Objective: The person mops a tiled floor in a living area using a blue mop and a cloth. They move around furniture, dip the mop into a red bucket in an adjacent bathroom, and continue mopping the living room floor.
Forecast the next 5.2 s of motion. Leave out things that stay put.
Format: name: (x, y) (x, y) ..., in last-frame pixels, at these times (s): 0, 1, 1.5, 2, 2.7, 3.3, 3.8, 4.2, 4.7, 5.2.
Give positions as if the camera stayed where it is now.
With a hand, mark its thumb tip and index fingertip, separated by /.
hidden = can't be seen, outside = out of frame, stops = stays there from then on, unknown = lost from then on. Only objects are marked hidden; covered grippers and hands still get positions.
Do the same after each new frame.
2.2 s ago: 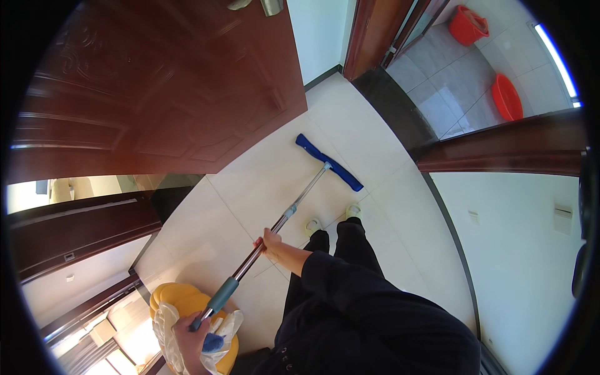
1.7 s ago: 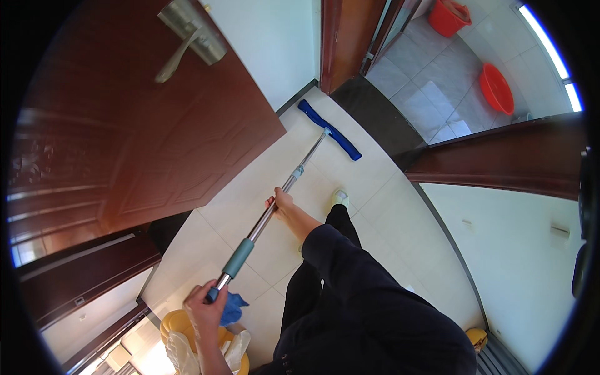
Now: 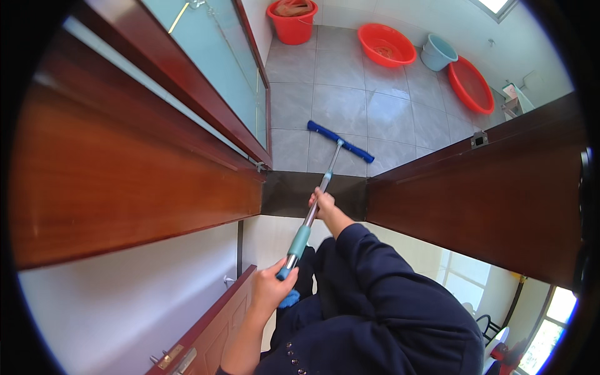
blue mop with metal handle: (322, 187) (299, 111) (290, 96) (357, 50) (443, 63) (489, 88) (493, 91) (501, 82) (499, 41) (502, 28)
blue cleaning cloth: (289, 299) (234, 181) (223, 126) (317, 27) (414, 31) (471, 72) (473, 61) (489, 56) (479, 7) outside
left hand: (295, 272)/(287, 263) (239, 164)/(227, 150) (226, 118)/(222, 104) (321, 26)/(319, 23) (424, 35)/(422, 35) (479, 73)/(473, 71) (481, 69)/(473, 67) (496, 62)/(496, 63) (483, 12)/(484, 14) outside
right hand: (317, 188)/(315, 193) (276, 143)/(276, 143) (265, 125)/(267, 125) (331, 65)/(331, 66) (428, 72)/(425, 72) (475, 85)/(472, 86) (478, 80)/(475, 82) (489, 87)/(487, 86) (487, 40)/(486, 39) (490, 23)/(489, 21)

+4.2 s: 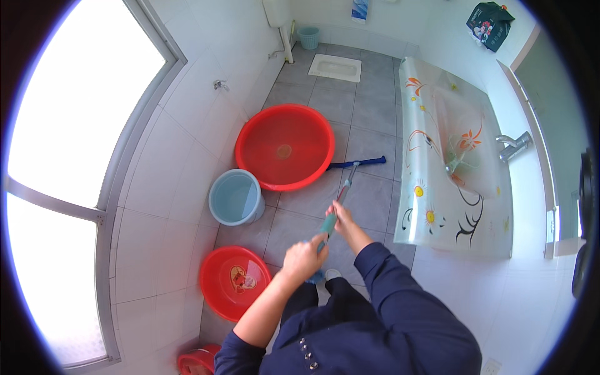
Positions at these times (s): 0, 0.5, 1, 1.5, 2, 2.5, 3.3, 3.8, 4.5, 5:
blue mop with metal handle: (342, 195) (253, 191) (210, 174) (255, 153) (246, 155) (251, 153) (201, 217) (249, 293) outside outside
blue cleaning cloth: (315, 277) (177, 291) (121, 277) (216, 186) (188, 186) (224, 204) (149, 328) (147, 352) outside outside
left hand: (325, 250)/(322, 237) (182, 262)/(184, 249) (117, 272)/(121, 260) (244, 184)/(242, 180) (217, 191)/(219, 183) (224, 182)/(224, 178) (134, 331)/(137, 325) (145, 342)/(148, 334) outside outside
right hand: (333, 201)/(332, 207) (246, 204)/(246, 212) (198, 201)/(195, 210) (257, 163)/(258, 166) (242, 176)/(243, 177) (250, 167)/(250, 169) (224, 194)/(226, 198) (277, 261)/(281, 267) outside outside

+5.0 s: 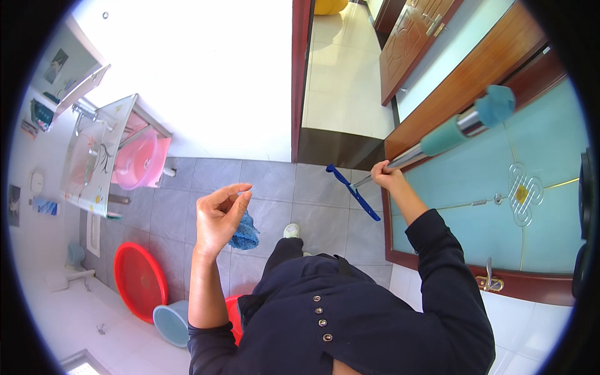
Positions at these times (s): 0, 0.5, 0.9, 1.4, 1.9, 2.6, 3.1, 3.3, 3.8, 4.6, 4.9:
blue mop with metal handle: (401, 160) (415, 167) (427, 142) (420, 92) (398, 68) (367, 23) (359, 14) (342, 9) outside outside outside
blue cleaning cloth: (243, 232) (311, 137) (351, 86) (359, 48) (377, 11) outside outside outside outside outside outside
left hand: (249, 194)/(248, 188) (320, 110)/(319, 114) (353, 66)/(352, 68) (363, 38)/(361, 40) (398, 19)/(401, 9) outside outside outside outside outside outside
right hand: (384, 160)/(386, 163) (398, 158)/(401, 163) (407, 128)/(405, 130) (405, 80)/(399, 82) (389, 60)/(385, 62) (365, 45)/(366, 45) (359, 29)/(359, 29) (341, 22)/(341, 23) (293, 19)/(292, 20) (321, 10)/(323, 10) (311, 8)/(312, 7)

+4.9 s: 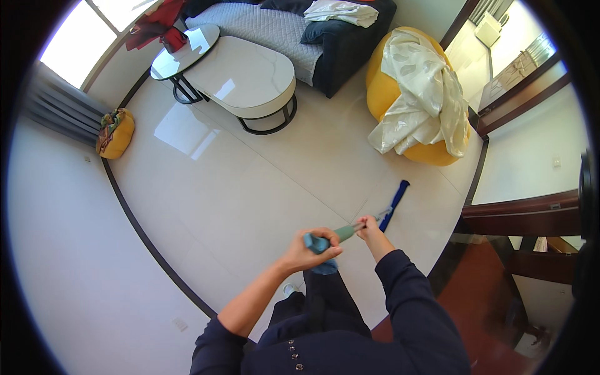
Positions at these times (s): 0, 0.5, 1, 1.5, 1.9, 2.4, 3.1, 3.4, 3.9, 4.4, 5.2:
blue mop with metal handle: (358, 227) (299, 186) (200, 284) (174, 274) (200, 198) (146, 144) (147, 148) (118, 187) (98, 179) (119, 122) (121, 116)
blue cleaning cloth: (324, 267) (284, 240) (186, 349) (149, 342) (134, 233) (103, 158) (121, 171) (90, 214) (71, 195) (91, 128) (108, 120)
left hand: (338, 250)/(333, 247) (279, 236)/(276, 232) (181, 344)/(175, 342) (146, 330)/(141, 329) (134, 222)/(130, 221) (107, 153)/(102, 153) (122, 167)/(120, 169) (90, 214)/(88, 215) (71, 197)/(67, 197) (91, 129)/(88, 131) (109, 120)/(105, 123)
right hand: (363, 216)/(365, 218) (302, 180)/(301, 180) (212, 273)/(210, 274) (194, 252)/(193, 252) (231, 193)/(232, 192) (174, 145)/(176, 146) (168, 140)/(168, 141) (139, 190)/(138, 189) (115, 188)/(116, 187) (138, 129)/(138, 130) (132, 116)/(133, 117)

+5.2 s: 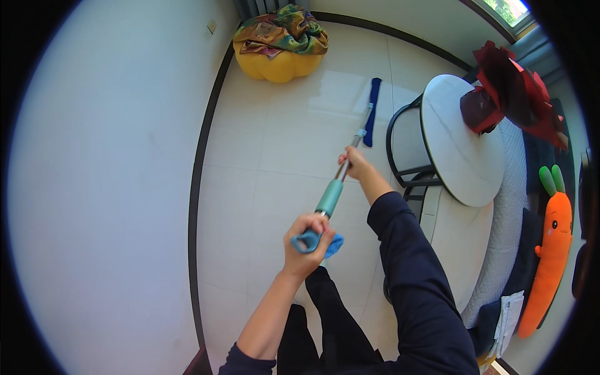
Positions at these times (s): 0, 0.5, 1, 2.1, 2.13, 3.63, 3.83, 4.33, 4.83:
blue mop with metal handle: (344, 169) (228, 267) (193, 361) (95, 183) (96, 168) outside outside outside outside
blue cleaning cloth: (333, 245) (232, 365) outside (48, 220) (47, 203) outside outside outside outside
left hand: (332, 231)/(319, 230) (214, 360)/(205, 363) outside (21, 176)/(24, 172) (23, 159)/(26, 156) outside outside outside outside
right hand: (345, 147)/(344, 151) (233, 249)/(235, 251) (202, 348)/(202, 349) (227, 173)/(225, 171) (231, 168)/(228, 166) (279, 12)/(278, 16) (273, 1)/(272, 3) (267, 1)/(266, 4) (295, 26)/(294, 29)

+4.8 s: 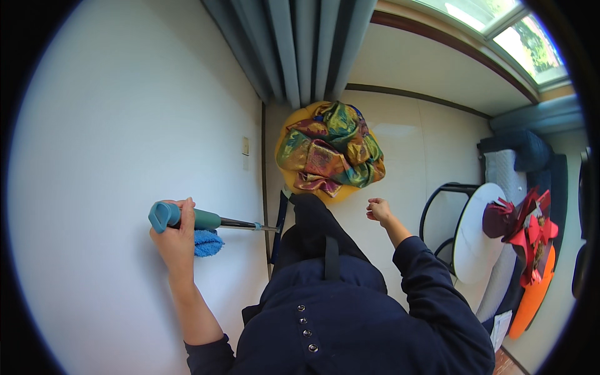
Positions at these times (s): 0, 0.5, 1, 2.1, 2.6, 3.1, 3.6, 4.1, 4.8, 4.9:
blue mop with metal handle: (234, 223) (220, 227) (239, 189) (281, 147) (289, 150) (291, 171) (318, 85) (353, 36) (314, 55) (327, 55)
blue cleaning cloth: (207, 243) (197, 243) (224, 198) (267, 151) (276, 141) (277, 157) (300, 80) (345, 39) (307, 50) (320, 51)
yellow pouf with colorful fabric on top: (329, 152) (329, 152) (329, 152) (357, 117) (458, 106) stops
left hand: (187, 201)/(184, 208) (179, 202)/(178, 210) (216, 164)/(212, 172) (246, 131)/(243, 133) (273, 110)/(266, 117) (276, 121)/(267, 132) (305, 47)/(293, 59) (369, 25)/(351, 18) (339, 31)/(322, 29) (347, 33)/(330, 30)
right hand: (370, 205)/(367, 201) (348, 195)/(346, 192) (349, 194)/(345, 192) (357, 171)/(359, 164) (403, 213)/(400, 212) (376, 167)/(373, 164) (396, 171)/(393, 169) (407, 152)/(402, 149) (406, 136)/(404, 130) (405, 136)/(402, 131)

